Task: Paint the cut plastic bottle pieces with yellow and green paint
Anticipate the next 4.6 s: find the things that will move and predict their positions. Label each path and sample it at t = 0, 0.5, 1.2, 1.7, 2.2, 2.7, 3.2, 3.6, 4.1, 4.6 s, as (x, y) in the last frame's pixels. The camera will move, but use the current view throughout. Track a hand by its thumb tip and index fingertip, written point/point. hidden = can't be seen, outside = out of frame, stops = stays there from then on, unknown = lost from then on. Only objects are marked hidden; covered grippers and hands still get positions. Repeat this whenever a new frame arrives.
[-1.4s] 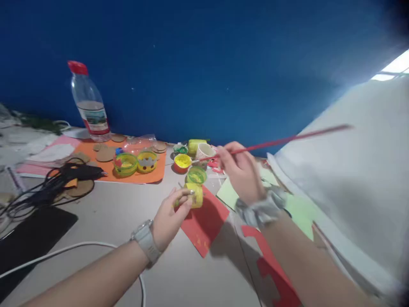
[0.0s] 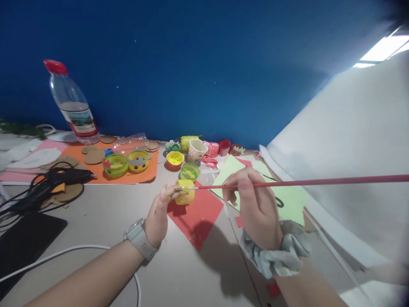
long red paintbrush: (281, 183) (279, 186) (279, 198) (276, 207) (275, 207) (278, 211) (274, 229) (268, 238) (268, 231) (271, 217)
yellow-painted plastic bottle ring: (185, 192) (187, 187) (187, 185) (188, 184) (188, 185) (187, 183) (185, 180) stops
left hand: (163, 190)/(182, 189) (162, 185)/(184, 186) (189, 193)/(187, 186) (187, 192)/(186, 186) (187, 193)/(187, 188) (186, 190)/(185, 185) (187, 192)/(183, 183) (186, 191)/(182, 180) (186, 188)/(179, 174) (188, 189)/(180, 175)
right hand: (241, 175)/(228, 189) (237, 177)/(226, 193) (236, 184)/(225, 196) (238, 189)/(228, 199) (239, 190)/(228, 197) (238, 193)/(227, 201) (227, 203)/(220, 211) (221, 207)/(215, 212) (224, 206)/(216, 210) (237, 198)/(225, 201)

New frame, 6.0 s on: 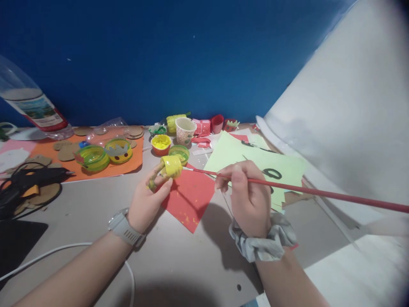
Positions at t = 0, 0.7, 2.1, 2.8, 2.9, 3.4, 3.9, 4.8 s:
long red paintbrush: (276, 185) (272, 193) (274, 210) (276, 222) (273, 230) (278, 222) (282, 199) (285, 194)
left hand: (174, 177)/(167, 160) (175, 176)/(163, 159) (176, 178)/(162, 158) (174, 178)/(160, 158) (174, 178)/(160, 158) (175, 179)/(161, 159) (178, 185)/(170, 167) (179, 186)/(173, 172)
right hand: (239, 168)/(225, 176) (227, 175)/(218, 185) (227, 187)/(222, 199) (226, 193)/(221, 205) (222, 198)/(218, 211) (228, 193)/(222, 203) (242, 179)/(227, 187) (248, 176)/(232, 185)

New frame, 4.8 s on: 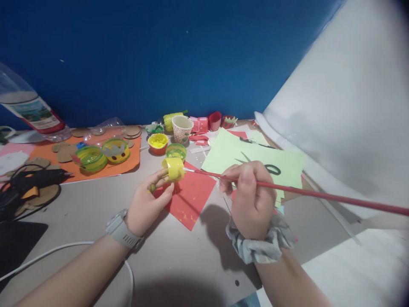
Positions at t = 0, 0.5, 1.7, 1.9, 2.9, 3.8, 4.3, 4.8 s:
long red paintbrush: (279, 187) (266, 204) (293, 165) (300, 165) (324, 165) (340, 192) (364, 213) (372, 217)
yellow-painted plastic bottle ring: (174, 169) (174, 167) (175, 167) (182, 176) (193, 187) (187, 189) (173, 200) (182, 187)
left hand: (176, 184)/(170, 170) (176, 182)/(171, 169) (176, 182)/(168, 161) (183, 194)/(176, 165) (120, 163)/(153, 157) (201, 227)/(193, 190) (191, 242)/(178, 206) (186, 233)/(186, 185)
right hand: (242, 171)/(226, 181) (223, 181)/(213, 192) (270, 146)/(248, 163) (278, 145)/(254, 163) (301, 142)/(273, 161) (271, 166)/(254, 177) (282, 175)/(270, 185) (288, 176)/(273, 186)

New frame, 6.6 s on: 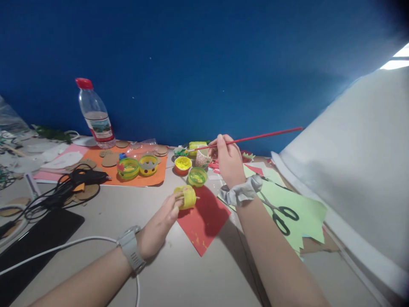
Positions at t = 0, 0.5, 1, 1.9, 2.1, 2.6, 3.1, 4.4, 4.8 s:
long red paintbrush: (242, 140) (237, 134) (215, 144) (256, 149) (241, 147) (238, 156) (239, 144) (220, 150) (224, 146)
left hand: (180, 207)/(191, 194) (193, 223)/(197, 200) (194, 235)/(196, 198) (198, 254)/(193, 210) (199, 250)/(193, 208) (200, 242)/(191, 203) (200, 237)/(192, 206) (197, 230)/(190, 210) (197, 229)/(192, 207)
right hand: (219, 131)/(214, 146) (213, 137)/(214, 152) (199, 149)/(202, 158) (238, 140)/(235, 168) (217, 150)/(221, 174) (217, 150)/(220, 175) (207, 148)/(211, 163) (201, 151)/(202, 160) (203, 149)/(206, 159)

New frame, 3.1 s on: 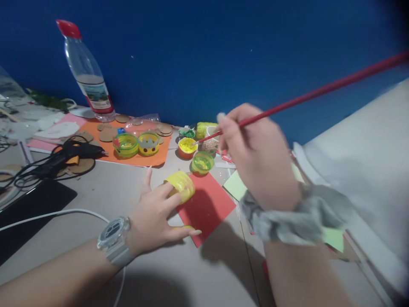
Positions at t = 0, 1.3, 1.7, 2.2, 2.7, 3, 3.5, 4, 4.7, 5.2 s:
long red paintbrush: (278, 108) (236, 126) (244, 121) (263, 113) (303, 92) (299, 101) (315, 101) (309, 97) (298, 102) (280, 107)
yellow-painted plastic bottle ring: (181, 187) (181, 186) (181, 186) (180, 186) (180, 187) (180, 187) (180, 186) (181, 186) (182, 189) (185, 194)
left hand: (199, 229)/(193, 194) (196, 221)/(190, 197) (196, 220)/(193, 194) (194, 218)/(190, 196) (196, 223)/(192, 192) (197, 225)/(192, 194) (195, 221)/(191, 191) (196, 221)/(191, 192) (198, 224)/(193, 198) (199, 232)/(196, 207)
right hand: (221, 116)/(223, 141) (211, 127)/(211, 139) (214, 124)/(216, 138) (239, 105)/(235, 129) (279, 80)/(250, 130) (269, 93)/(249, 140) (279, 92)/(255, 140) (286, 79)/(255, 136) (278, 84)/(253, 135) (259, 94)/(245, 139)

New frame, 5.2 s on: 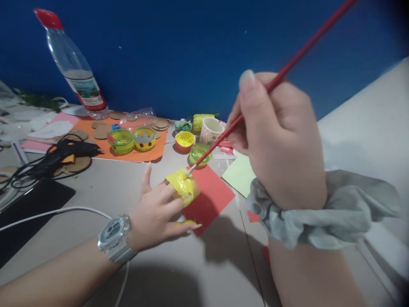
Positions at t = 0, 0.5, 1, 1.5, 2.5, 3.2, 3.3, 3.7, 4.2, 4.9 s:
long red paintbrush: (272, 85) (298, 79) (264, 90) (281, 86) hidden (262, 86) (276, 83) (290, 79) (280, 82) (273, 83)
yellow-painted plastic bottle ring: (183, 186) (183, 184) (179, 181) (177, 179) (176, 173) (179, 171) (176, 171) (177, 169) (183, 174) (184, 172)
left hand: (197, 222)/(194, 198) (200, 229)/(196, 189) (198, 225)/(192, 185) (196, 221)/(192, 181) (197, 216)/(191, 175) (201, 215)/(192, 173) (199, 215)/(189, 174) (195, 216)/(189, 167) (180, 242)/(191, 164) (175, 227)/(191, 162)
right hand: (249, 72)/(237, 123) (269, 61)/(248, 115) (255, 55)/(232, 124) unknown

